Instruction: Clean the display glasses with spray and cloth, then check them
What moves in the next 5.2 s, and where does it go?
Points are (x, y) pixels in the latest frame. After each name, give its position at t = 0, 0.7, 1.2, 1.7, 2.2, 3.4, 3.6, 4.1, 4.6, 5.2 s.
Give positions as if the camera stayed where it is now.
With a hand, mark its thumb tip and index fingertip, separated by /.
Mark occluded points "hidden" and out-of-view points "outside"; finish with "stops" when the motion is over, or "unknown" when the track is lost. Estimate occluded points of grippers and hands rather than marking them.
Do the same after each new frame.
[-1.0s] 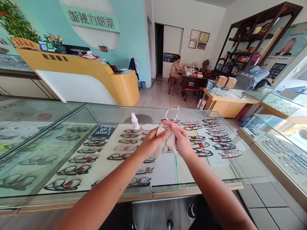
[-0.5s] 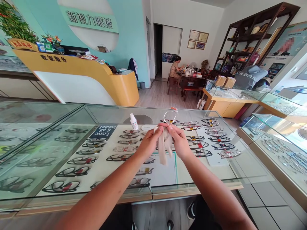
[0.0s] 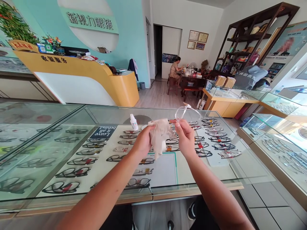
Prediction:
clear-framed glasses: (178, 121) (173, 122) (170, 122) (168, 123) (175, 120) (164, 133) (164, 132) (158, 125) (158, 125) (163, 120)
beige cleaning cloth: (160, 135) (162, 141) (162, 145) (164, 144) (150, 129) (150, 138) stops
left hand: (158, 124)/(158, 124) (164, 126)/(166, 130) (168, 132)/(169, 135) (164, 127)/(167, 129) (151, 120)/(149, 124) (163, 134)/(160, 115) (163, 134)/(159, 117) (156, 126)/(140, 113) (155, 126)/(143, 113) (145, 119)/(146, 118)
right hand: (177, 123)/(170, 129) (174, 124)/(166, 125) (170, 125)/(161, 127) (167, 126)/(159, 127) (180, 120)/(172, 125) (170, 134)/(169, 144) (170, 133)/(167, 143) (170, 133)/(177, 119) (170, 129)/(178, 119) (173, 127)/(180, 120)

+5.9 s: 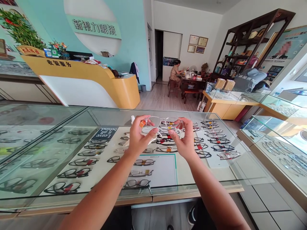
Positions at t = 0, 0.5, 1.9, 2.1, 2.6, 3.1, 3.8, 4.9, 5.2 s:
clear-framed glasses: (163, 123) (169, 96) (174, 85) (175, 87) (174, 87) (176, 87) (173, 83) (175, 84) (175, 84)
left hand: (158, 128)/(151, 117) (162, 106)/(151, 88) (169, 94)/(156, 73) (171, 96)/(159, 73) (172, 96)/(154, 72) (172, 95)/(156, 74) (165, 92)/(149, 73) (170, 95)/(151, 77) (170, 95)/(150, 77)
right hand: (170, 130)/(177, 121) (180, 108)/(189, 95) (186, 97)/(192, 83) (186, 98)/(190, 83) (183, 98)/(188, 86) (186, 98)/(194, 86) (189, 96)/(196, 80) (188, 96)/(197, 76) (187, 96)/(197, 85)

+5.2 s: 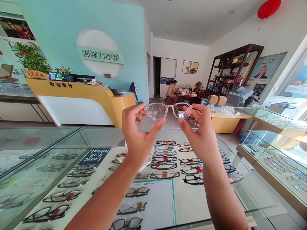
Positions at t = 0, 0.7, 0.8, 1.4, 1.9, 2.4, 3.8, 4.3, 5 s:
right hand: (181, 121)/(190, 110) (180, 122)/(190, 112) (180, 122)/(190, 112) (180, 121)/(189, 113) (180, 120)/(190, 114) (183, 119)/(191, 109) (178, 121)/(188, 112) (181, 122)/(189, 109) (191, 112)/(192, 113)

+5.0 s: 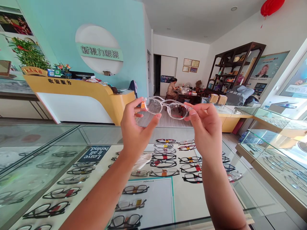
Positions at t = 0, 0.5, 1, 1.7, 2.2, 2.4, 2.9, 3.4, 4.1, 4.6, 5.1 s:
clear-framed glasses: (166, 108) (168, 109) (169, 109) (169, 116) (172, 120) (172, 121) (170, 123) (168, 123) (170, 119) (175, 115) (186, 129)
left hand: (160, 115)/(144, 99) (163, 117)/(147, 101) (163, 117)/(147, 102) (167, 123)/(153, 104) (159, 117)/(159, 105) (157, 112)/(157, 110) (156, 112)/(155, 114) (154, 112)/(152, 115) (148, 110)/(148, 110) (175, 122)/(175, 125) (188, 136)/(184, 135)
right hand: (192, 110)/(192, 111) (193, 110)/(195, 110) (194, 109)/(195, 110) (184, 116)/(180, 113) (178, 120)/(175, 124) (177, 121)/(175, 126) (172, 123)/(171, 128) (170, 124)/(170, 128) (173, 119)/(171, 122) (177, 121)/(173, 123) (189, 143)/(184, 136)

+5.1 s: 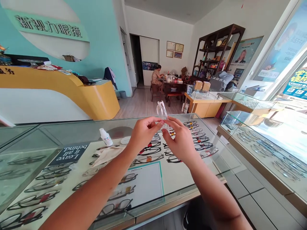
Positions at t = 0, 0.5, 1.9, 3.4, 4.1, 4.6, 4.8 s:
clear-framed glasses: (163, 116) (200, 111) hidden hidden hidden hidden hidden
dark red-framed glasses: (134, 127) (134, 127) (185, 129) (116, 138) (121, 134) (127, 135) (127, 134)
left hand: (165, 122)/(163, 122) (171, 133)/(170, 134) (174, 132)/(172, 128) (136, 134)/(137, 134) (140, 136)/(140, 136) (140, 135)/(139, 135) (138, 134)/(138, 134)
right hand: (165, 128)/(161, 122) (198, 110)/(202, 123) (196, 112)/(201, 122) (148, 131)/(159, 137) (143, 139)/(146, 140) (149, 135)/(151, 136) (155, 130)/(156, 130)

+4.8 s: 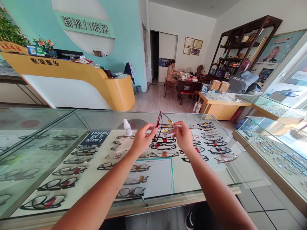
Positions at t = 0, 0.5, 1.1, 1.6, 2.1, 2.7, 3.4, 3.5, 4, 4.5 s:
dark red-framed glasses: (160, 127) (161, 127) (164, 131) (165, 131) (165, 131) (162, 131) (150, 122) (146, 120) (159, 129) (167, 129)
left hand: (158, 128)/(157, 128) (160, 129)/(159, 128) (163, 132)/(161, 132) (165, 133)/(163, 133) (166, 133)/(164, 133) (163, 131)/(162, 131) (153, 123)/(151, 125) (148, 120)/(147, 123) (161, 130)/(159, 129) (154, 126)/(149, 123)
right hand: (174, 126)/(174, 127) (176, 127)/(179, 121) (166, 135)/(166, 122) (167, 133)/(168, 123) (170, 134)/(169, 123) (163, 140)/(167, 127) (166, 133)/(169, 129) (166, 133)/(169, 131) (161, 138)/(161, 129) (162, 136)/(161, 135)

